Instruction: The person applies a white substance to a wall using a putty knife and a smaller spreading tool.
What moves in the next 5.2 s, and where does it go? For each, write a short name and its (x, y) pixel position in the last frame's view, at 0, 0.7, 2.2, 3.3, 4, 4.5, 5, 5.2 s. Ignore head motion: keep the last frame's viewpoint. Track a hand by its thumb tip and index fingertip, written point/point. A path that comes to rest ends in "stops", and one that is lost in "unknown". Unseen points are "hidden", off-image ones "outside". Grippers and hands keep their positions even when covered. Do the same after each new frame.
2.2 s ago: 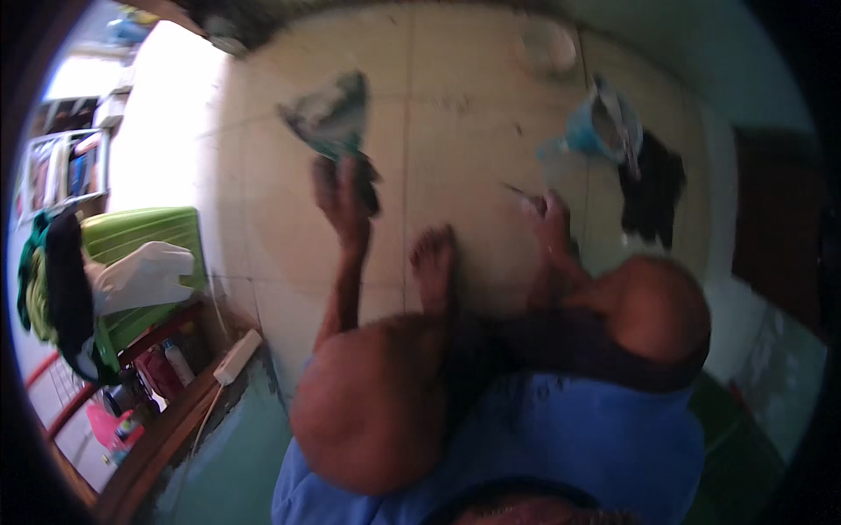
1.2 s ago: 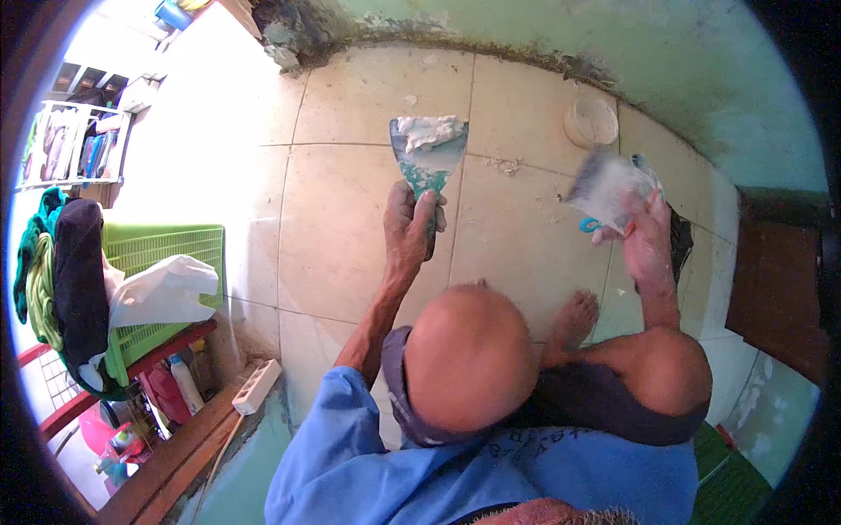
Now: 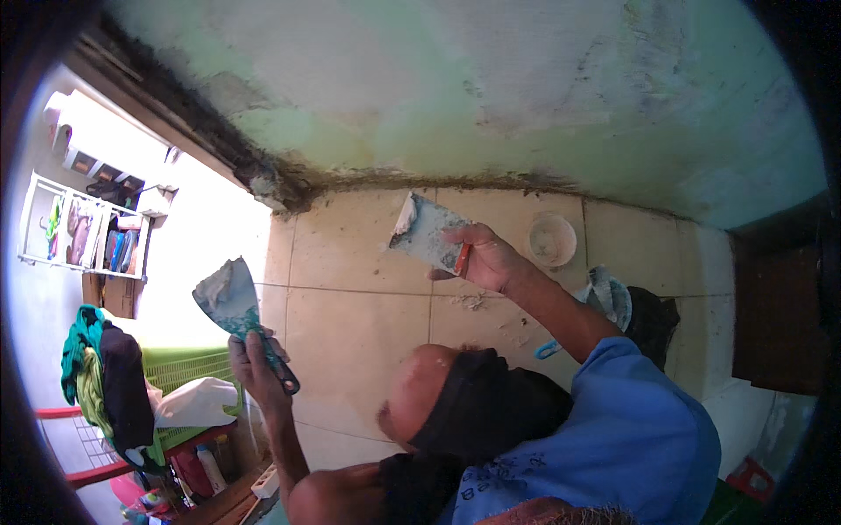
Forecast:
wide putty knife with green handle: (238, 312) (293, 99) (277, 123) (281, 119) (288, 122) (295, 121) (302, 119) (303, 124)
small rectangular scraper with orange edge: (431, 234) hidden (525, 83) (512, 69) (580, 73) (581, 71) (544, 58) (520, 94)
left hand: (249, 331)/(259, 332) (273, 127)/(292, 124) (257, 151)/(272, 148) (261, 153)/(276, 150) (273, 152)/(285, 152) (277, 151)/(289, 151) (284, 152)/(295, 152) (284, 157)/(293, 158)
right hand: (453, 228)/(431, 223) (638, 125)/(635, 107) (508, 92)/(541, 66) (505, 81)/(534, 54) (567, 89)/(590, 64) (561, 80)/(589, 62) (535, 79)/(563, 47) (523, 110)/(543, 79)

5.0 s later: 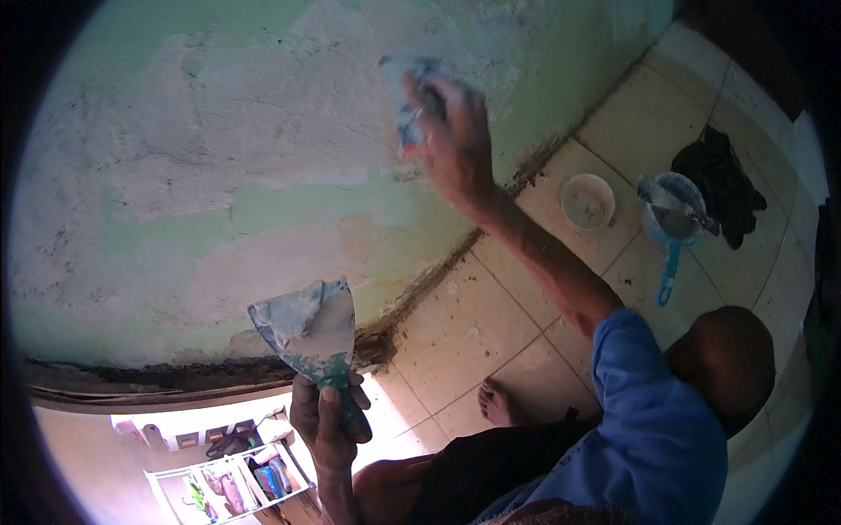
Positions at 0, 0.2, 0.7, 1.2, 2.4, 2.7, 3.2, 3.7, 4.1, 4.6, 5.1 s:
wide putty knife with green handle: (315, 349) (320, 351) (320, 348) (314, 358) (339, 347) stops
small rectangular scraper with orange edge: (413, 102) (434, 148) (498, 131) (449, 156) (471, 76) (481, 133) (455, 73) (481, 163) (489, 108) (481, 126) (461, 156)
left hand: (328, 385)/(336, 372) (331, 387)/(339, 375) (329, 387)/(338, 375) (328, 394)/(336, 379) (343, 384)/(353, 372) stops
right hand: (429, 123)/(410, 81) (451, 154)/(432, 120) (501, 148)/(503, 112) (459, 168)/(458, 128) (475, 90)/(460, 51) (487, 145)/(471, 118) (467, 95)/(443, 56) (493, 168)/(475, 139) (499, 137)/(479, 95) (490, 154)/(476, 113) (468, 172)/(466, 138)

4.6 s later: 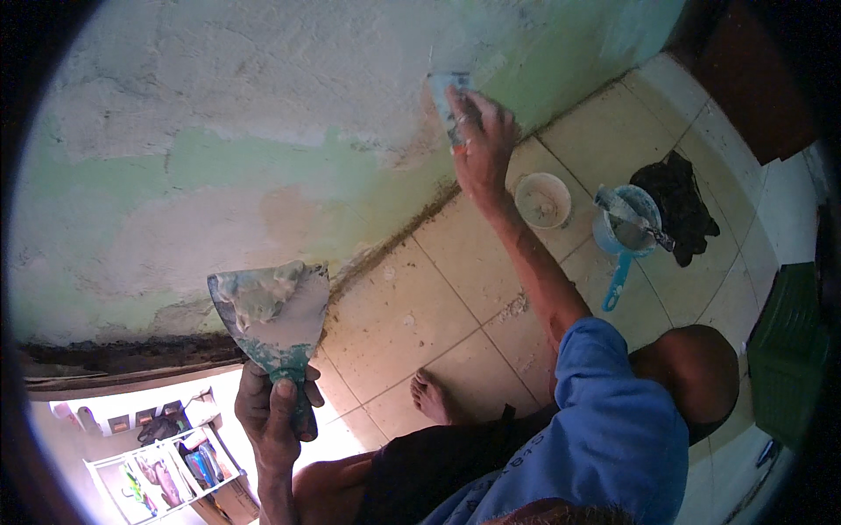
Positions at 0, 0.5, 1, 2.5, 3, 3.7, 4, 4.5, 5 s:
wide putty knife with green handle: (276, 337) (276, 336) (275, 332) (245, 324) stops
small rectangular scraper with orange edge: (452, 108) (424, 135) (441, 111) (414, 142) (435, 164) (401, 136) (437, 170) (409, 166) (446, 175)
left hand: (283, 374)/(296, 365) (284, 374)/(295, 365) (284, 376)/(291, 361) (259, 366)/(270, 356) (253, 366)/(264, 356) (256, 367)/(266, 354) stops
right hand: (454, 139)/(452, 92) (426, 153)/(434, 117) (425, 146)/(448, 102) (398, 168)/(413, 134) (415, 186)/(430, 156) (396, 156)/(409, 120) (420, 178)/(430, 155) (408, 192)/(407, 151) (450, 179)/(454, 157)

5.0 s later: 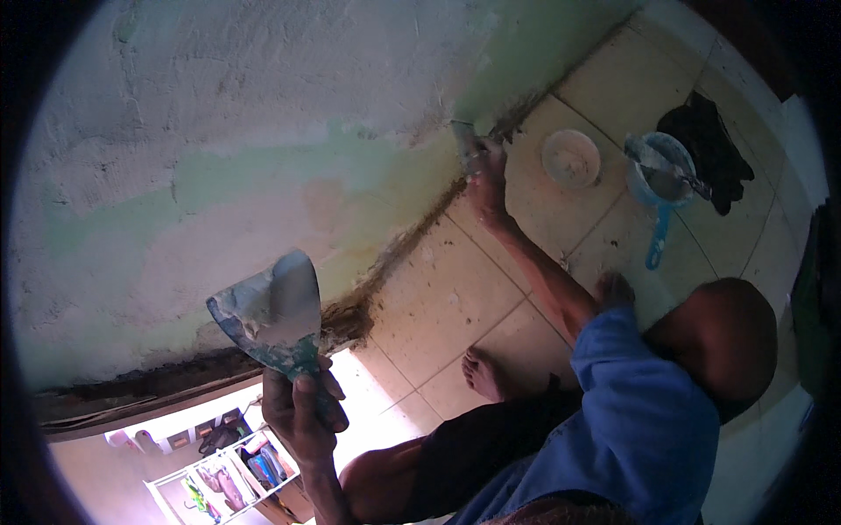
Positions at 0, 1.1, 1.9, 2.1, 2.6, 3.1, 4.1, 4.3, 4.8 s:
wide putty knife with green handle: (280, 333) (277, 339) (274, 339) (276, 340) (279, 321) (270, 324) (282, 307) (277, 312) (279, 319)
small rectangular scraper with orange edge: (467, 147) (424, 186) (397, 174) (427, 186) (367, 232) (348, 274) (503, 82) (453, 65) (467, 44)
left hand: (298, 372)/(309, 358) (296, 378)/(307, 361) (295, 380)/(305, 363) (295, 379)/(306, 362) (294, 353)/(309, 343) (284, 354)/(294, 339) (300, 346)/(309, 336) (298, 348)/(307, 339) (300, 356)/(308, 348)
right hand: (471, 150)/(471, 127) (433, 189)/(434, 166) (397, 187)/(394, 160) (429, 201)/(431, 164) (366, 246)/(347, 220) (378, 266)/(337, 265) (491, 104)/(502, 69) (448, 98)/(459, 51) (458, 84)/(464, 37)

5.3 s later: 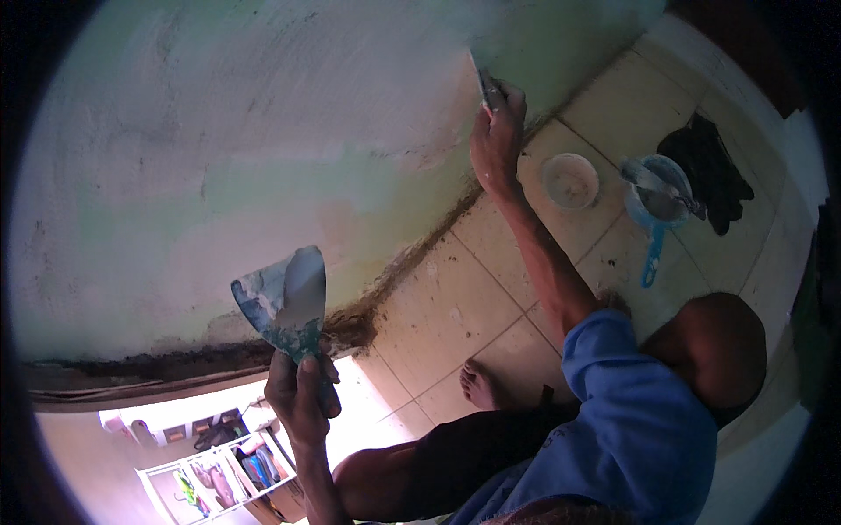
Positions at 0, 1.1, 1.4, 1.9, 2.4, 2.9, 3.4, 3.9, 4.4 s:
wide putty knife with green handle: (290, 322) (279, 314) (273, 308) (213, 291) (215, 337) (220, 331) stops
small rectangular scraper with orange edge: (484, 84) (444, 197) (449, 209) (432, 188) (368, 187) (370, 172) (419, 158) (408, 172) (363, 181)
left hand: (307, 356)/(316, 346) (293, 351)/(301, 335) (289, 349)/(300, 332) (237, 336)/(261, 315) (242, 367)/(253, 346) (241, 366)/(252, 346) (247, 368)/(242, 343) (249, 368)/(256, 349) (247, 367)/(253, 348)
right hand: (479, 123)/(477, 82) (461, 207)/(437, 187) (488, 204)/(443, 192) (396, 198)/(431, 169) (347, 216)/(374, 180) (392, 205)/(361, 176) (424, 190)/(409, 157) (412, 207)/(410, 167) (349, 212)/(365, 171)

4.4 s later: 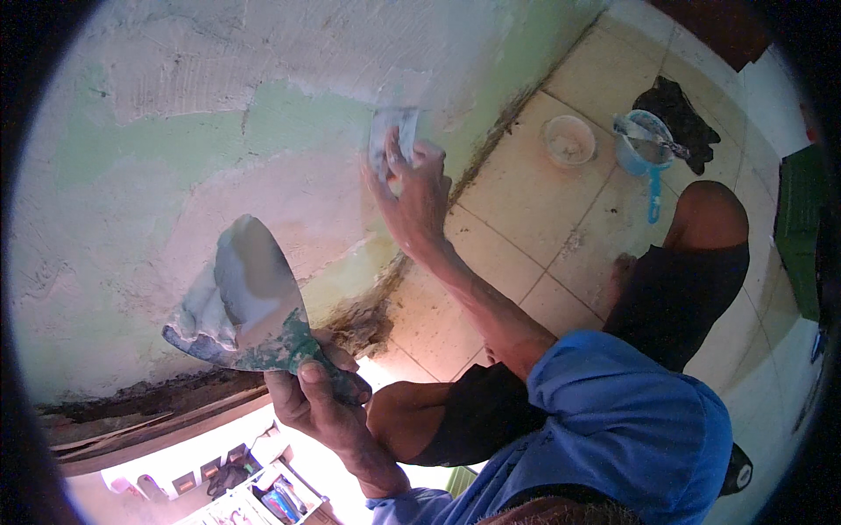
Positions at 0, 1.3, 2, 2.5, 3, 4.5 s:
small rectangular scraper with orange edge: (392, 142) (396, 166) (499, 145) (456, 117) (423, 109) (464, 118)
right hand: (376, 177)/(395, 130) (382, 192)/(404, 146) (490, 149)/(489, 150) (446, 133)/(450, 138) (415, 134)/(423, 114) (458, 144)/(467, 106)

